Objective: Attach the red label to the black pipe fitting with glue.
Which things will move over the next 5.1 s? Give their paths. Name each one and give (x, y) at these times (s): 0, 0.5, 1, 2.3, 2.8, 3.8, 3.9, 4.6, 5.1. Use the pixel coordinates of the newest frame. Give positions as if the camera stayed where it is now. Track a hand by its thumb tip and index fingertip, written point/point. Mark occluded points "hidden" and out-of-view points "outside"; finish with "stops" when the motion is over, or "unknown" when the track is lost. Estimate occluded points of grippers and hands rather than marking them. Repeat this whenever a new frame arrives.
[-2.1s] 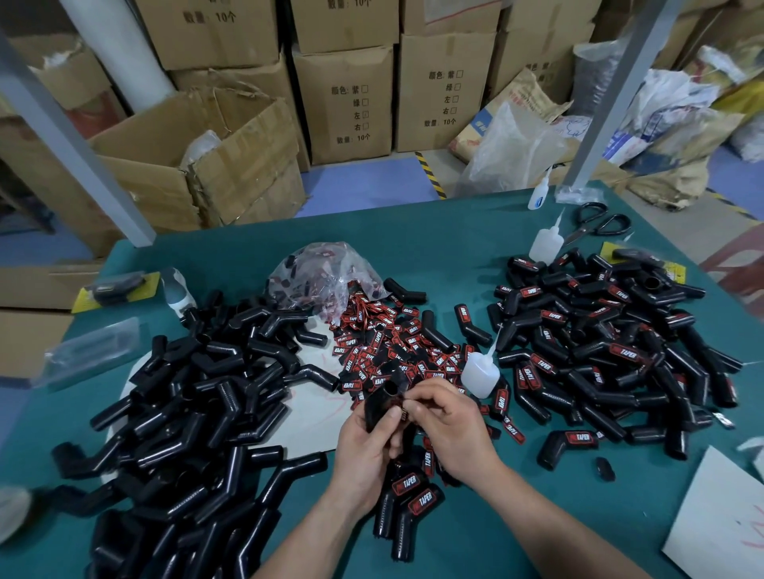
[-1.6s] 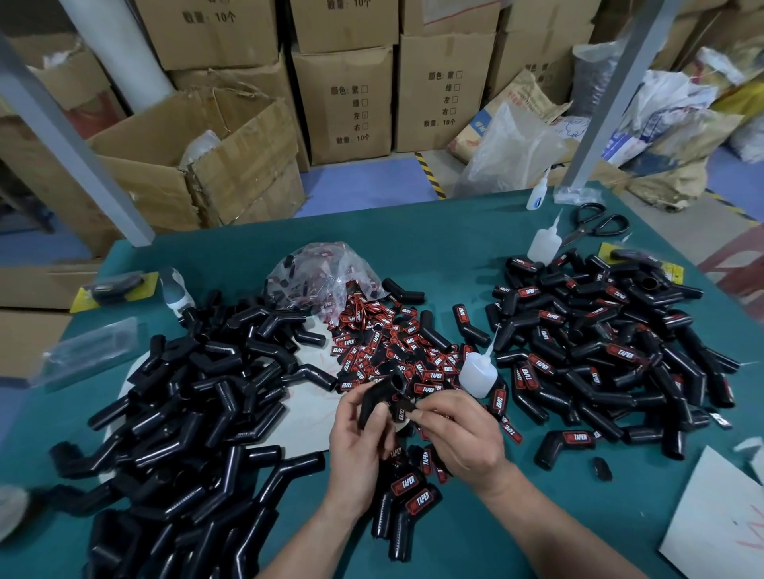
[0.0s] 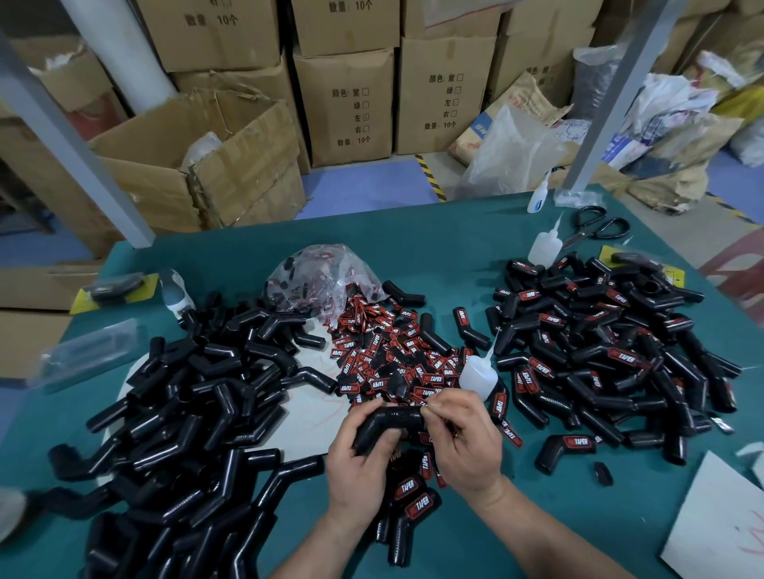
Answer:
small red label: (424, 402) (426, 389) (426, 410) (397, 413) stops
left hand: (395, 429)/(378, 397) (388, 416)/(376, 393) (393, 416)/(385, 396) (397, 424)/(387, 393) (395, 422)/(383, 392) (387, 412)/(376, 394) (384, 415)/(375, 392) (383, 415)/(375, 393) (390, 423)/(380, 403)
right hand: (429, 404)/(431, 398) (438, 390)/(436, 383) (436, 394)/(430, 393) (412, 409)/(409, 401) (412, 408)/(408, 399) (435, 391)/(423, 375) (425, 395)/(414, 380) (413, 401)/(402, 388) (403, 411)/(402, 389)

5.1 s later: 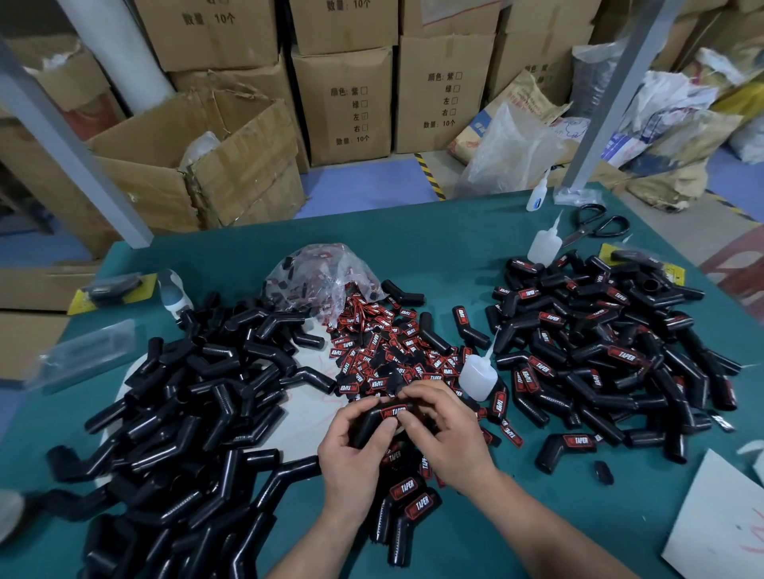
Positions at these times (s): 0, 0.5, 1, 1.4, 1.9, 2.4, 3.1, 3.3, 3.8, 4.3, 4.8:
left hand: (389, 422)/(380, 402) (388, 416)/(377, 402) (389, 421)/(376, 405) (388, 419)/(375, 407) (394, 421)/(380, 402) (391, 423)/(380, 412) (389, 425)/(381, 419) stops
right hand: (403, 411)/(401, 388) (402, 414)/(403, 391) (403, 411)/(405, 390) (402, 412)/(405, 390) (407, 411)/(407, 390) (407, 412)/(407, 392) (404, 413)/(404, 395) (419, 405)/(408, 392) (417, 403)/(405, 389) (406, 409)/(403, 388) (405, 412)/(403, 393)

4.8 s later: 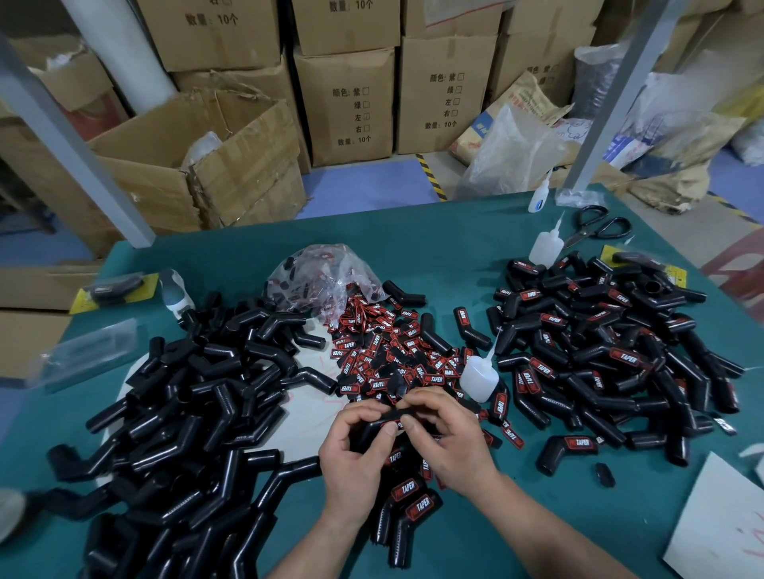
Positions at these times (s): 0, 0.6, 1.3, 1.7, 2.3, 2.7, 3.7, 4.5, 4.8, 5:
black angled pipe fitting: (380, 423) (377, 421) (377, 420) (394, 417) (393, 412) (395, 412) (381, 421) (375, 429) (373, 423) (370, 417)
small red label: (398, 425) (395, 425) (393, 424) (400, 421) (395, 418) (396, 419) (399, 421) (390, 417) (389, 413) (388, 411)
left hand: (390, 425)/(378, 419) (385, 423)/(378, 419) (382, 422)/(375, 418) (394, 422)/(389, 416) (389, 420)/(387, 416) (386, 420)/(385, 417) (387, 420)/(388, 411) (390, 424)/(388, 407) (389, 424)/(370, 397) (385, 420)/(370, 394)
right hand: (406, 413)/(405, 394) (406, 413)/(405, 393) (404, 417)/(403, 391) (411, 405)/(405, 387) (405, 416)/(400, 394) (401, 416)/(400, 394) (406, 410)/(401, 394) (400, 418)/(390, 402) stops

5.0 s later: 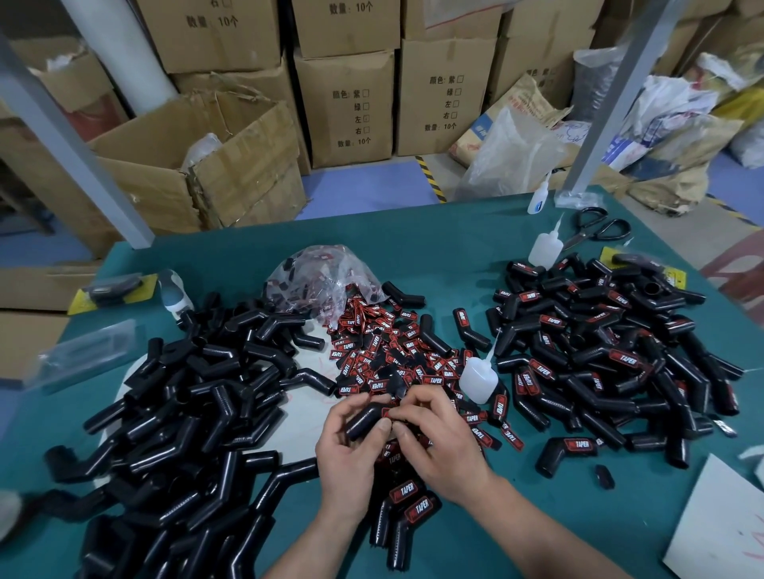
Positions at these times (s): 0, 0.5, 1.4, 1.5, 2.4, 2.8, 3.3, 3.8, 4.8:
left hand: (384, 421)/(369, 395) (386, 418)/(372, 400) (382, 421)/(370, 399) (382, 421)/(371, 399) (382, 418)/(367, 403) (377, 417)/(362, 410) (380, 422)/(363, 417) stops
right hand: (398, 418)/(393, 404) (393, 421)/(389, 404) (394, 420)/(390, 404) (394, 420)/(390, 404) (398, 419)/(396, 383) (400, 417)/(403, 396) (405, 408)/(409, 403) (416, 416)/(422, 417) (404, 409)/(410, 413)

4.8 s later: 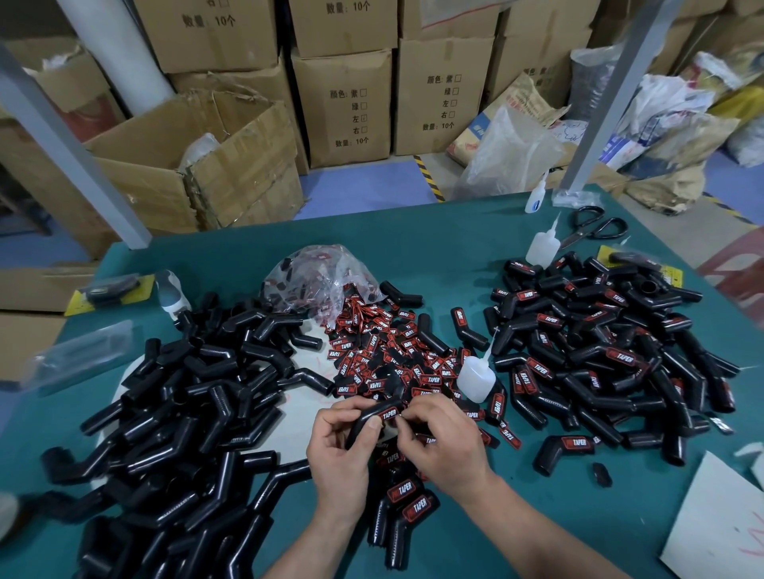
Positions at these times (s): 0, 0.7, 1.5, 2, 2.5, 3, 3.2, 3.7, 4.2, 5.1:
black angled pipe fitting: (370, 413) (370, 409) (378, 422) (374, 424) (372, 425) (372, 425) (372, 424) (374, 428) (366, 420) (408, 346)
small red label: (387, 413) (384, 409) (391, 425) (392, 426) (392, 427) (392, 428) (390, 426) (391, 424) hidden hidden
left hand: (374, 421)/(358, 416) (372, 416)/(354, 412) (383, 428)/(374, 419) (379, 425)/(371, 421) (380, 424)/(372, 421) (379, 422)/(372, 420) (379, 422)/(372, 420) (386, 428)/(378, 418) (368, 425)/(369, 412) (367, 416)/(368, 406)
right hand: (402, 409)/(408, 412) (415, 404)/(421, 422) (400, 411)/(395, 401) (393, 418)/(390, 408) (403, 418)/(393, 406) (403, 417)/(392, 404) (399, 420)/(389, 405) (401, 414)/(394, 406) (386, 425)/(380, 411) (426, 320)/(425, 305)

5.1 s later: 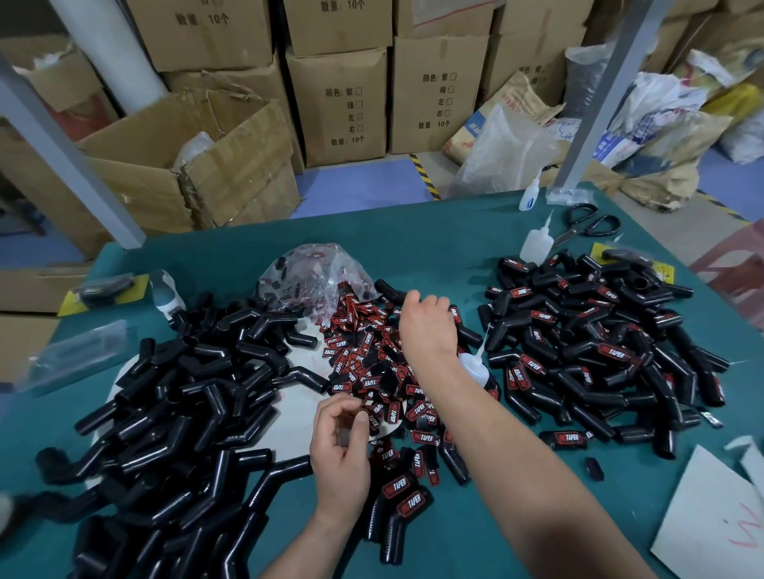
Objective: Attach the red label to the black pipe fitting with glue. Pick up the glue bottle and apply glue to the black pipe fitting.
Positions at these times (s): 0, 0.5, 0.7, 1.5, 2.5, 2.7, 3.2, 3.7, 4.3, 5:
black angled pipe fitting: (401, 344) (422, 308) stops
black angled pipe fitting: (300, 375) (296, 376) (300, 376) (339, 403) (358, 417) (358, 417) (363, 421) (368, 426) (367, 419) (367, 413)
translucent white glue bottle: (474, 369) (474, 369) (474, 369) (469, 372) (498, 410) (500, 396) (507, 409) (509, 415) (503, 407) (484, 393)
left hand: (361, 414)/(362, 403) (329, 408)/(343, 415) (320, 406)/(328, 410) (353, 406)/(343, 385) (369, 429)/(352, 400) (369, 432)/(350, 404) (373, 428)/(354, 401) (377, 429)/(360, 401) (375, 427)/(358, 401) (378, 421)/(366, 395)
right hand: (420, 318)/(419, 303) (307, 383)/(320, 375) (320, 382)/(319, 367) (463, 384)/(480, 358) (499, 413)/(502, 390) (493, 399)/(496, 382) (498, 413)/(506, 389) (504, 420)/(510, 399) (495, 415)/(497, 397) (476, 396)/(482, 392)

